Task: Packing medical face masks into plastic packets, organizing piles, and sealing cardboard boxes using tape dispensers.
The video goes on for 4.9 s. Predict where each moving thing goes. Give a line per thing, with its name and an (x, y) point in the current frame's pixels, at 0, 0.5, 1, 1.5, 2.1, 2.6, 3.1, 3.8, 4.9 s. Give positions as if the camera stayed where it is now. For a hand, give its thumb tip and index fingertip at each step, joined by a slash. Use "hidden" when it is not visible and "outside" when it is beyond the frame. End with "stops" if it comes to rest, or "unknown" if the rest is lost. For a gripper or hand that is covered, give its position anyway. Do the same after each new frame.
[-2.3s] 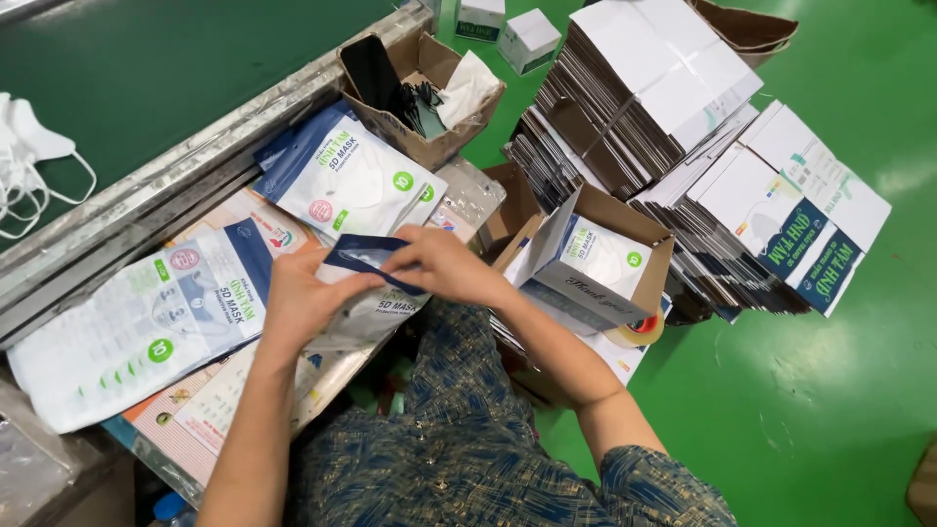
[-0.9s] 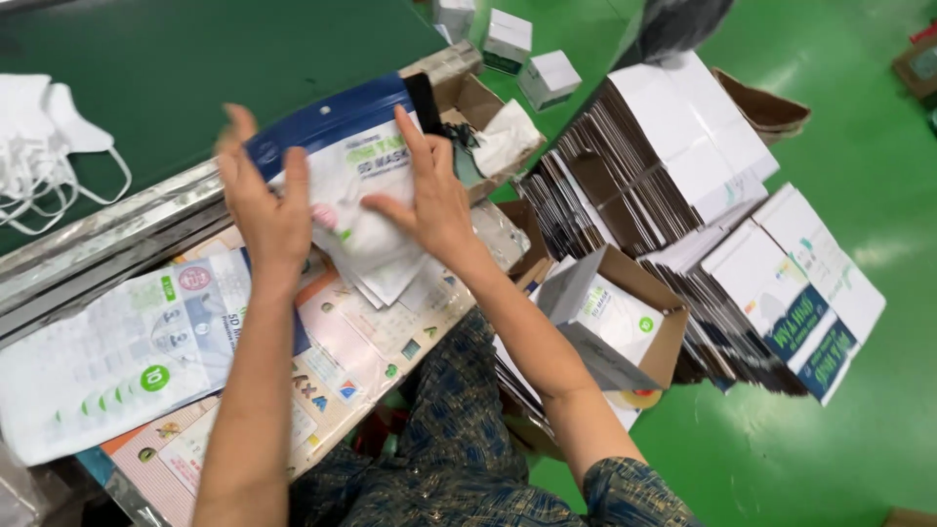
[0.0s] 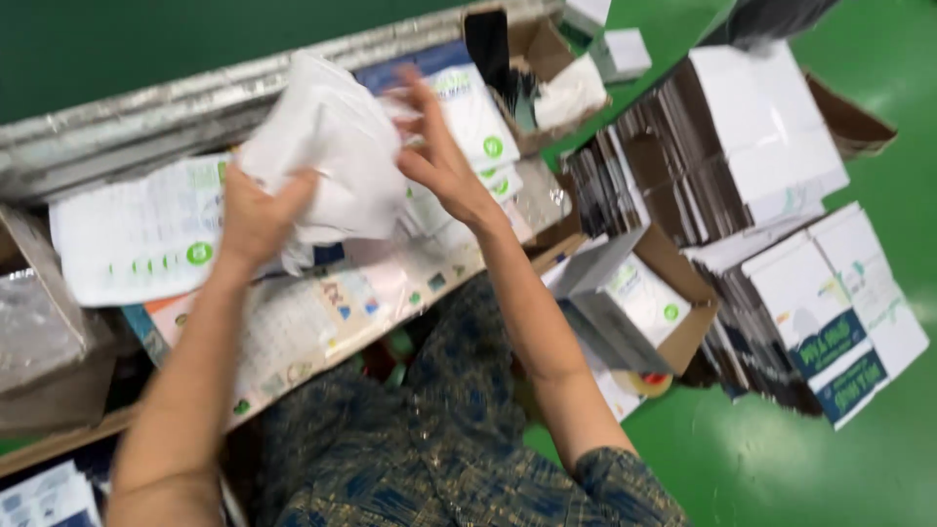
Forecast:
bunch of white face masks: (325, 154) (434, 252) (336, 314) (355, 332) (445, 265) (406, 285) (347, 308) (447, 278) hidden
5D mask plastic packet: (198, 220) (198, 220) (198, 220) (198, 220) (263, 255) (255, 265) (343, 262) (415, 275) (417, 111)
left hand: (308, 174)/(311, 145) (354, 319)/(338, 279) (336, 326)/(307, 282) (353, 333)/(370, 302) (352, 262)/(348, 248) (335, 276)/(334, 267) (332, 247)/(297, 187) (410, 302)/(410, 220) (374, 64)/(363, 47)
right hand: (395, 167)/(411, 79) (436, 252)/(458, 218) (350, 309)/(355, 242) (335, 306)/(333, 258) (414, 287)/(444, 245) (377, 312)/(394, 269) (351, 282)/(351, 244) (430, 289)/(426, 273) (428, 155)/(449, 102)

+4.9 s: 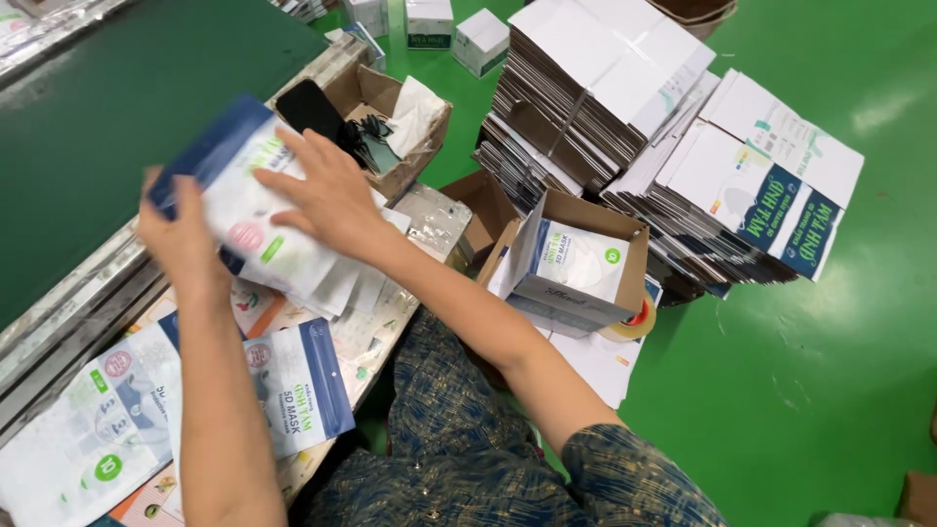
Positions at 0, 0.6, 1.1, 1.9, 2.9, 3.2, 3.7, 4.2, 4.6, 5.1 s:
5D mask plastic packet: (252, 198) (311, 209) stops
printed Thank you mask box: (578, 266) (553, 253) (541, 262) (544, 270) (542, 303) (539, 295) (529, 292) (537, 319) (539, 290) (569, 276)
orange tape dispenser: (632, 319) (632, 319) (632, 319) (613, 294) (594, 288) (589, 282) (571, 279) (572, 271) (580, 264) (619, 390)
left hand: (177, 184)/(163, 175) (523, 241)/(506, 217) (539, 271)/(501, 202) (530, 253)/(500, 214) (557, 231)/(556, 244) (565, 236)/(557, 256) (526, 237)/(515, 242) (514, 282)/(500, 263) (515, 261)/(516, 264) (569, 287)/(559, 252)
right hand: (281, 229)/(268, 176) (646, 251)/(647, 252) (560, 226)/(563, 220) (578, 319)/(597, 306) (617, 322)/(609, 313) (614, 317)/(605, 308) (593, 305)/(588, 303) (593, 293)/(586, 294) (595, 289)/(589, 294) (622, 423)/(624, 421)

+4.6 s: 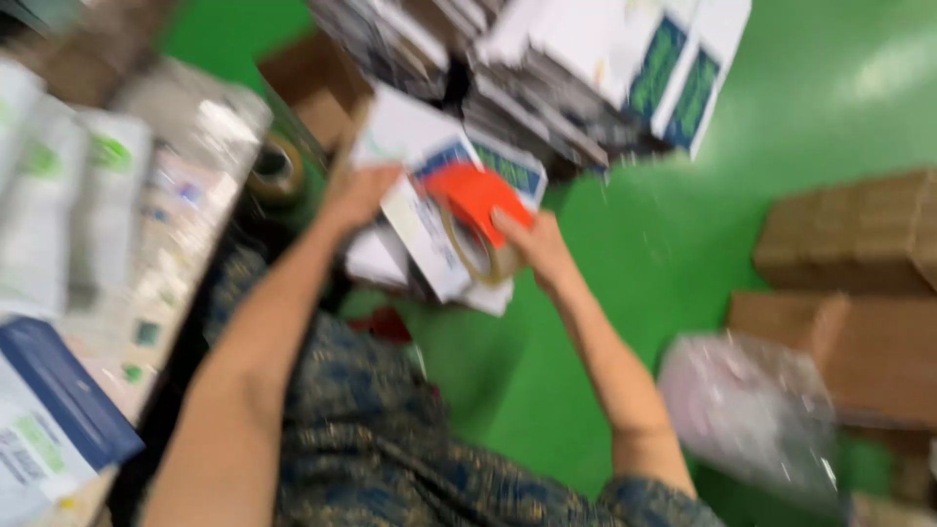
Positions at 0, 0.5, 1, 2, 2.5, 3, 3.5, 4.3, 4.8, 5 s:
printed Thank you mask box: (432, 220) (459, 207) (423, 199) (320, 48) outside stops
orange tape dispenser: (476, 215) (537, 342) (540, 328) (629, 324) (556, 228) (700, 263) (700, 263) (700, 263) (569, 223) (567, 225)
white folding cardboard box: (417, 143) (417, 143) (417, 143) (457, 199) (436, 166) (498, 182) (467, 155) (467, 169) stops
left hand: (398, 173)/(401, 173) (469, 208)/(451, 161) (438, 247)/(463, 203) (413, 270)/(448, 241) (440, 143)/(420, 140) (484, 222)/(487, 192) (416, 101)/(410, 109) (452, 178)/(381, 64) (439, 133)/(402, 72) (438, 132)/(410, 77)
right hand: (500, 218)/(494, 218) (540, 360)/(542, 349) (527, 335)/(538, 324) (606, 331)/(615, 326) (484, 250)/(514, 220) (551, 97)/(598, 70) (551, 185)/(568, 113) (523, 107)/(548, 55) (514, 231)/(547, 201) (498, 243)/(542, 212)

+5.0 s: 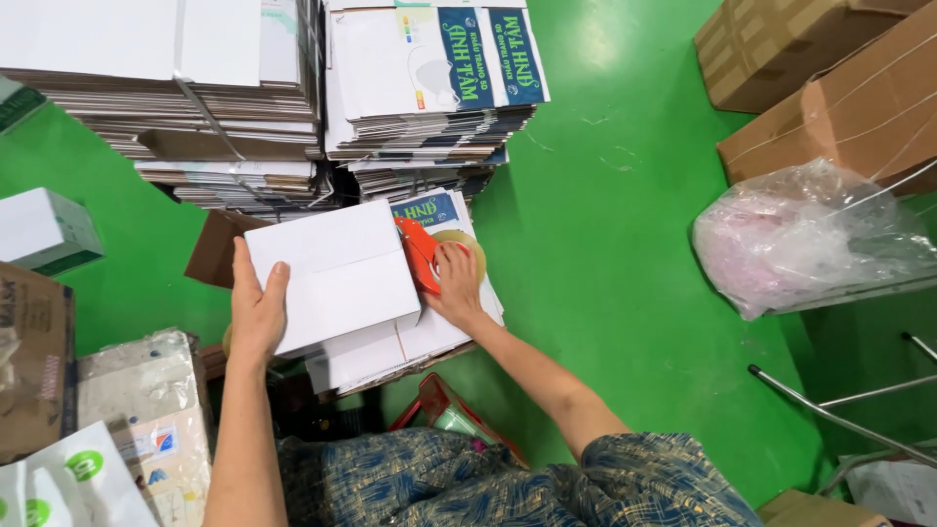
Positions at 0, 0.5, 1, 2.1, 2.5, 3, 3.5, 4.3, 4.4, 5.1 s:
orange tape dispenser: (439, 258) (441, 207) (258, 267) (277, 242) (358, 207) (336, 217) (209, 286) (265, 245) (372, 223) (418, 218)
white folding cardboard box: (331, 274) (322, 274) (328, 294) (333, 289) (282, 319) (282, 319) (282, 319) (268, 303) (259, 287) (297, 258)
left hand: (284, 265)/(240, 240) (272, 269)/(224, 242) (227, 276)/(243, 259) (196, 281)/(224, 270) (230, 232)/(267, 236) (232, 240)/(246, 249) (230, 285)/(235, 286) (236, 305)/(185, 290) (239, 304)/(194, 287) (329, 338)/(291, 258)
right hand: (427, 295)/(439, 249) (477, 216)/(471, 205) (300, 229)/(308, 235) (326, 201)/(334, 209) (434, 172)/(394, 170) (410, 170)/(385, 175) (240, 233)/(265, 238) (303, 217)/(317, 219) (410, 197)/(405, 193) (400, 253)/(407, 221)

